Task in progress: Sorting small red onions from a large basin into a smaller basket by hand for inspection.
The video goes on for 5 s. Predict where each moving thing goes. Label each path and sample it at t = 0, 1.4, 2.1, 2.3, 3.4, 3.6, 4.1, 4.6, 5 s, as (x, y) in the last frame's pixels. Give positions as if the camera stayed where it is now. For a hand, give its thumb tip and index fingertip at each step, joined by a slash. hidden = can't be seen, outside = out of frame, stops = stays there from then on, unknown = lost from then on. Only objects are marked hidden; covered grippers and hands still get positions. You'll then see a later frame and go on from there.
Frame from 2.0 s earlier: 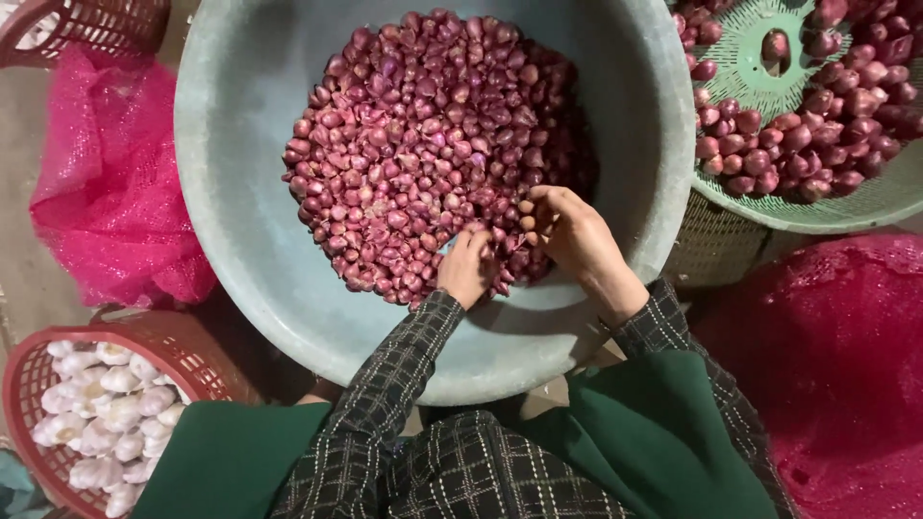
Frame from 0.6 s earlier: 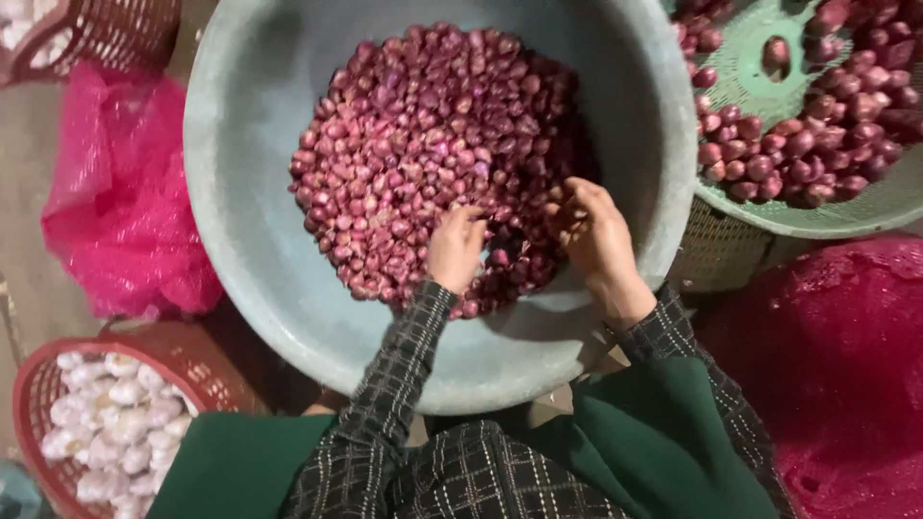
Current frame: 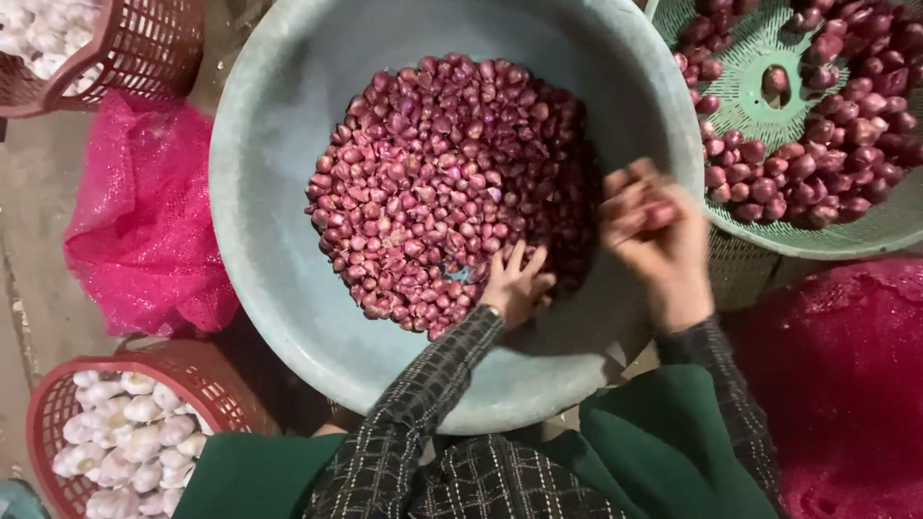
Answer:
handful of small red onions: (652, 215) (570, 236) (568, 233) (570, 233) (574, 238) (574, 239) (535, 247) (560, 235) (580, 239)
left hand: (543, 298)/(543, 274) (359, 256)/(333, 221) (341, 258)/(341, 263) (222, 254)/(217, 254) (486, 158)/(480, 144) (488, 189)/(474, 179) (474, 184)/(486, 175) (501, 192)/(508, 183) (525, 194)/(529, 190)
right hand: (651, 184)/(652, 176) (574, 202)/(563, 194) (572, 200)/(561, 192) (573, 202)/(563, 194) (575, 206)/(563, 199) (575, 208)/(563, 202) (548, 212)/(521, 218) (577, 200)/(557, 203) (580, 203)/(569, 196)

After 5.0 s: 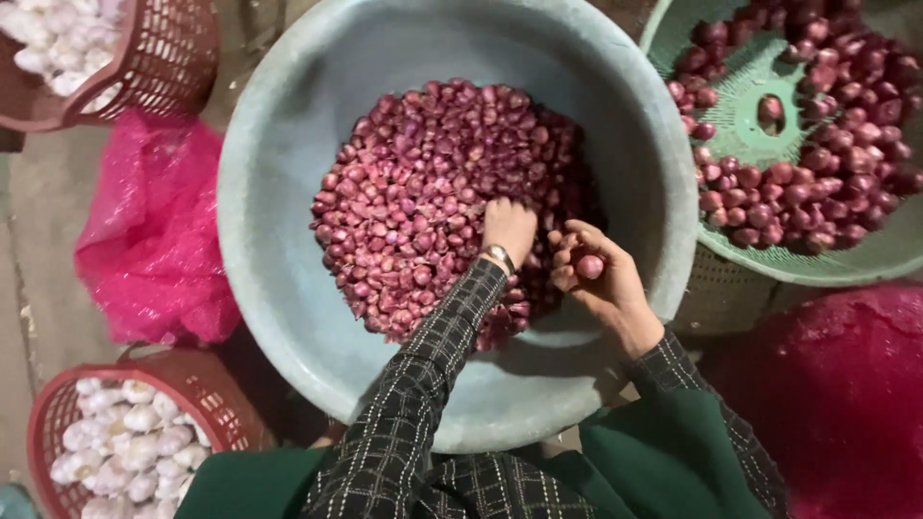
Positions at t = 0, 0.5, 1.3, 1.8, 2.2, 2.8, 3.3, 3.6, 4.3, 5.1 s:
handful of small red onions: (583, 264) (571, 262) (555, 263) (690, 236) (809, 213) hidden hidden hidden hidden hidden
small red onion: hidden hidden hidden hidden hidden (484, 284) (502, 277) (508, 279) (559, 256) (560, 277)
left hand: (528, 213)/(532, 208) (520, 270)/(521, 253) (462, 274)/(452, 255) (493, 266)/(495, 233) (440, 224)/(442, 188) (486, 301)/(487, 274) (517, 301)/(512, 273) (507, 289)/(505, 278) (454, 207)/(450, 186) (534, 303)/(545, 265)
right hand: (583, 228)/(572, 221) (575, 229)/(566, 221) (561, 227)/(539, 223) (700, 205)/(674, 185) (867, 215)/(841, 201) (497, 293)/(500, 263) (516, 284)/(512, 248) (514, 286)/(508, 261) (541, 251)/(534, 253) (551, 244)/(543, 252)

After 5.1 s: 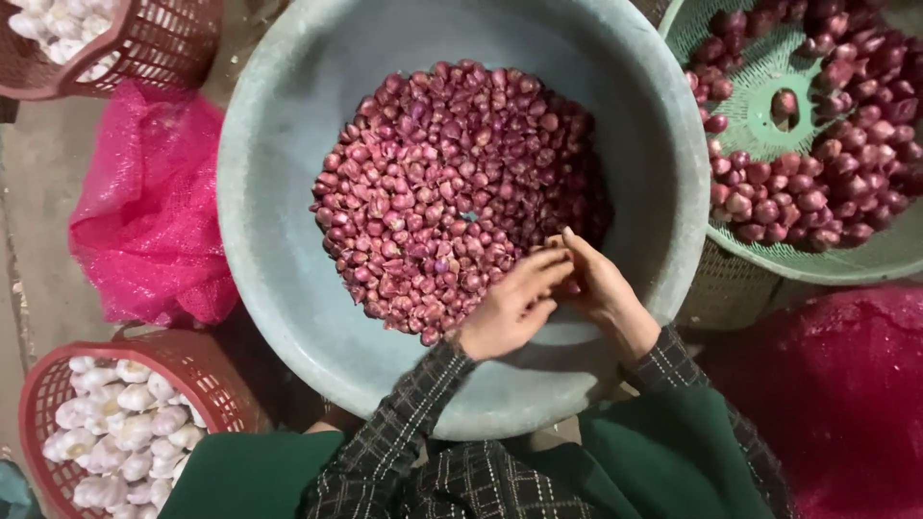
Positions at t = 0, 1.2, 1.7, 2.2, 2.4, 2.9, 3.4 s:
small red onion: (568, 267) (584, 250) (584, 248) (583, 249) (583, 249) (582, 251) (562, 253)
left hand: (542, 292)/(555, 253) (472, 268)/(473, 257) (484, 267)/(482, 254) (444, 247)/(444, 238) (461, 265)/(462, 239) (466, 254)/(465, 245) (464, 250)/(470, 240)
right hand: (561, 233)/(552, 241) (588, 218)/(580, 214) (588, 219)/(579, 214) (588, 220)/(580, 214) (588, 220)/(580, 215) (587, 221)/(579, 216) (546, 250)/(547, 236)

